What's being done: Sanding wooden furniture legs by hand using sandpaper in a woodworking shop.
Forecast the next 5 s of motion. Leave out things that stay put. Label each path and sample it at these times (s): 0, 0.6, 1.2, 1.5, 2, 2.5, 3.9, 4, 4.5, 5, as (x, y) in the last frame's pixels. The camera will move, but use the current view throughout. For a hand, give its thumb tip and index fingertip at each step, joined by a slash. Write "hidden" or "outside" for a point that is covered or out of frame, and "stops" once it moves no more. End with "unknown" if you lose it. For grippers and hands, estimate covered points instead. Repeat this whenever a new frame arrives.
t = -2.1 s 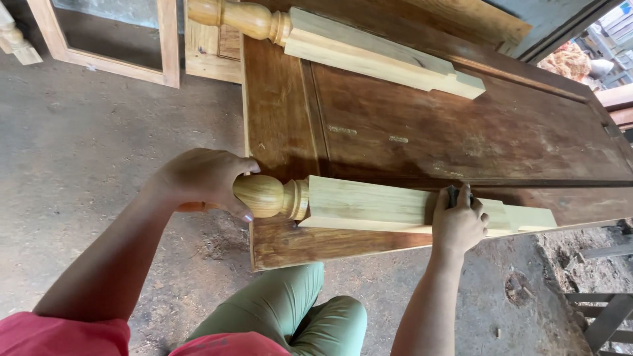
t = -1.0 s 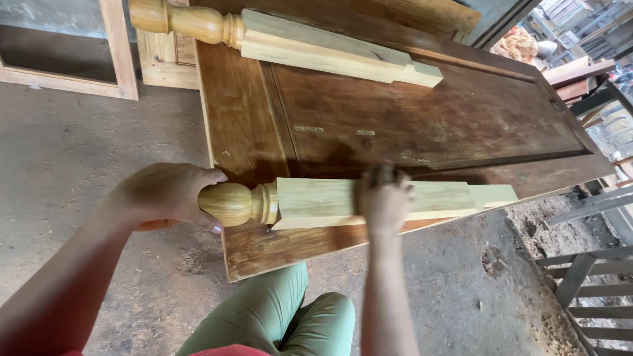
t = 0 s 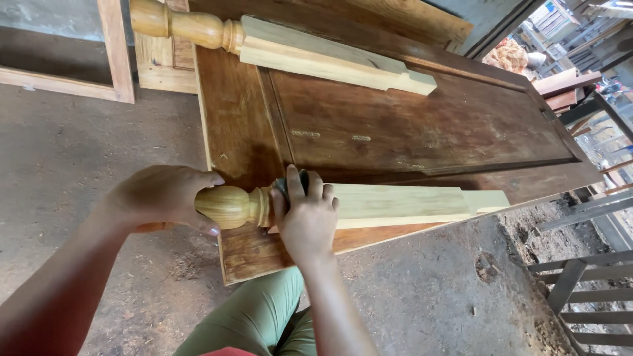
dark folded sandpaper: (292, 185) (339, 190) (376, 187) (299, 188) (349, 184) (411, 191) (431, 190) stops
left hand: (215, 239)/(217, 185) (216, 241)/(218, 186) (216, 241)/(219, 188) (216, 240)/(219, 185) (217, 241)/(218, 186) (212, 241)/(217, 182) (322, 252)/(304, 184) (337, 251)/(320, 182) (339, 248)/(334, 187) (282, 237)/(266, 171)
right hand: (284, 186)/(302, 167) (331, 185)/(350, 173) (368, 182)/(383, 176) (292, 188)/(307, 171) (339, 182)/(356, 173) (395, 186)/(408, 184) (420, 186)/(439, 183) (420, 186)/(439, 183) stops

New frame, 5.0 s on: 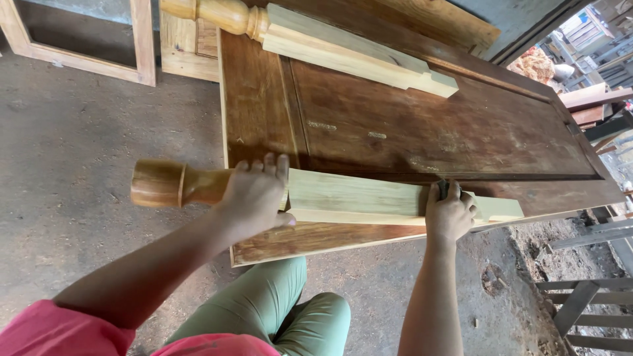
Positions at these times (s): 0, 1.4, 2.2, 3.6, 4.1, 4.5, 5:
dark folded sandpaper: (446, 189) (302, 179) (309, 170) (374, 186) (414, 187) (319, 176) (392, 175)
left hand: (293, 224)/(282, 157) (275, 216)/(268, 194) (282, 223)/(271, 183) (286, 226)/(275, 173) stops
right hand: (433, 186)/(452, 181) (290, 185)/(305, 161) (298, 173)/(317, 154) (366, 179)/(386, 176) (398, 179)/(415, 178) (314, 172)/(335, 162) (378, 171)/(398, 168)

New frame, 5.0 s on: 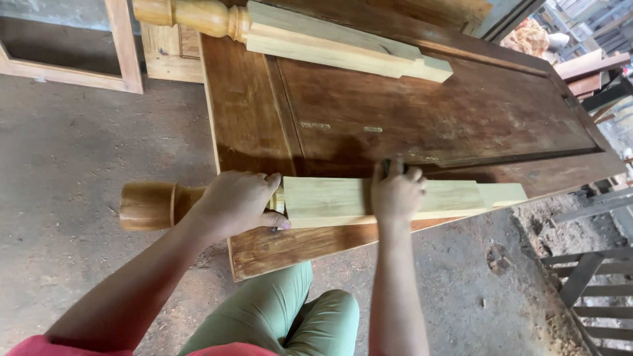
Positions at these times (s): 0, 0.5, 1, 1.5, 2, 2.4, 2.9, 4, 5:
turned wooden furniture leg: (327, 201) (328, 200) (324, 200) (315, 203) (316, 208) (307, 206) (313, 206) stops
dark folded sandpaper: (391, 168) (371, 174) (312, 181) (301, 187) (460, 177) (393, 180) (465, 176) (419, 185) (439, 182)
left hand: (286, 233)/(271, 179) (286, 231)/(270, 178) (273, 239)/(260, 187) (260, 237)/(261, 179) (259, 240)/(252, 194) (251, 239)/(240, 192) (256, 239)/(245, 197) (263, 238)/(256, 188) (259, 239)/(248, 192)
right hand: (375, 165)/(396, 160) (356, 170)/(372, 158) (300, 185)/(319, 162) (294, 190)/(314, 167) (446, 172)/(462, 167) (388, 174)/(405, 163) (454, 170)/(467, 170) (411, 179)/(427, 178) (429, 176)/(443, 175)

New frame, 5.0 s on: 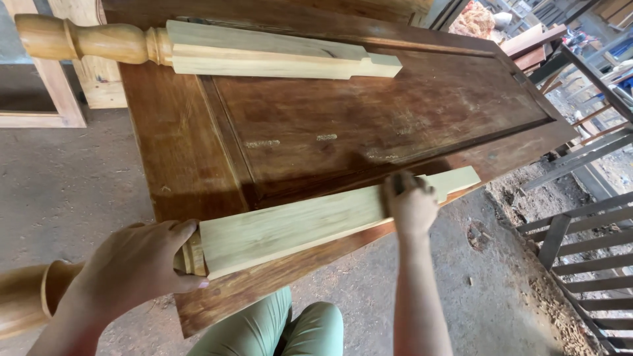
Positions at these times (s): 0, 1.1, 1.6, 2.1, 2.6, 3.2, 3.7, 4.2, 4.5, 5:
dark folded sandpaper: (402, 184) (426, 172) (343, 192) (368, 175) (385, 181) (307, 202) (414, 176) (253, 204) (388, 172) (265, 215)
left hand: (202, 286)/(186, 231) (202, 287)/(192, 230) (206, 284)/(195, 227) (205, 283)/(197, 222) (201, 286)/(188, 227) (201, 284)/(189, 224) (206, 289)/(186, 232) (213, 290)/(192, 225) stops
right hand: (390, 179)/(405, 176) (413, 165)/(428, 164) (331, 188)/(345, 176) (352, 169)/(367, 166) (370, 175)/(383, 166) (293, 202)/(311, 183) (398, 174)/(416, 169) (242, 209)/(259, 182) (369, 167)/(387, 160) (252, 220)/(265, 194)

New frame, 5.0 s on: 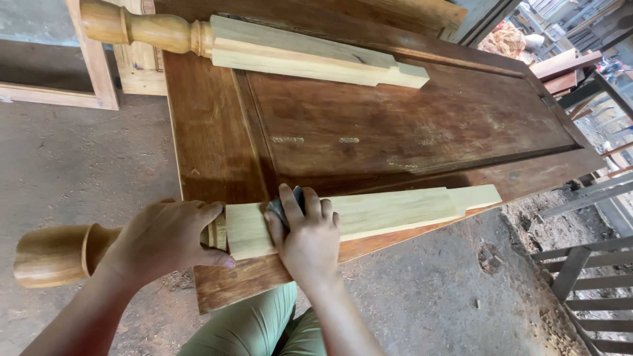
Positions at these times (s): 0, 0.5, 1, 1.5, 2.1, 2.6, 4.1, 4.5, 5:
dark folded sandpaper: (288, 206) (431, 181) (328, 198) (392, 186) (425, 195) (387, 214) (437, 213) (361, 208) (417, 195)
right hand: (275, 209)/(290, 186) (417, 176)/(432, 175) (320, 195)/(333, 181) (381, 182)/(397, 175) (410, 188)/(426, 187) (378, 207)/(391, 198) (425, 204)/(435, 202) (351, 203)/(367, 190) (403, 189)/(417, 179)

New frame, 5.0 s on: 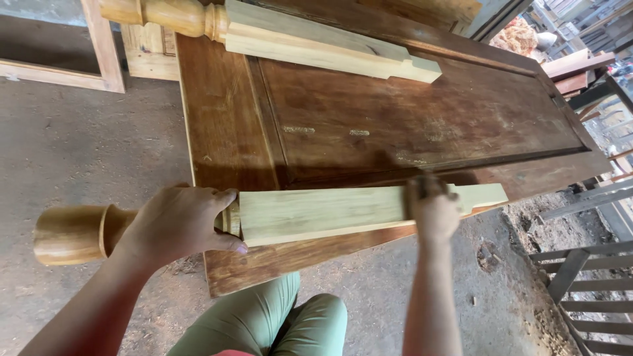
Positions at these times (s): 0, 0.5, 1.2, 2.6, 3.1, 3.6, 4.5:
dark folded sandpaper: (424, 188) (326, 194) (413, 182) (380, 193) (259, 208) (368, 199) (322, 199)
left hand: (244, 258)/(230, 192) (245, 257)/(228, 192) (246, 258)/(225, 198) (246, 258)/(223, 199) (244, 258)/(225, 204) (246, 260)/(219, 206) (245, 261)/(221, 209)
right hand: (410, 182)/(424, 171) (311, 191)/(323, 172) (399, 179)/(413, 173) (360, 188)/(373, 175) (248, 214)/(261, 189) (354, 197)/(366, 183) (287, 195)/(319, 181)

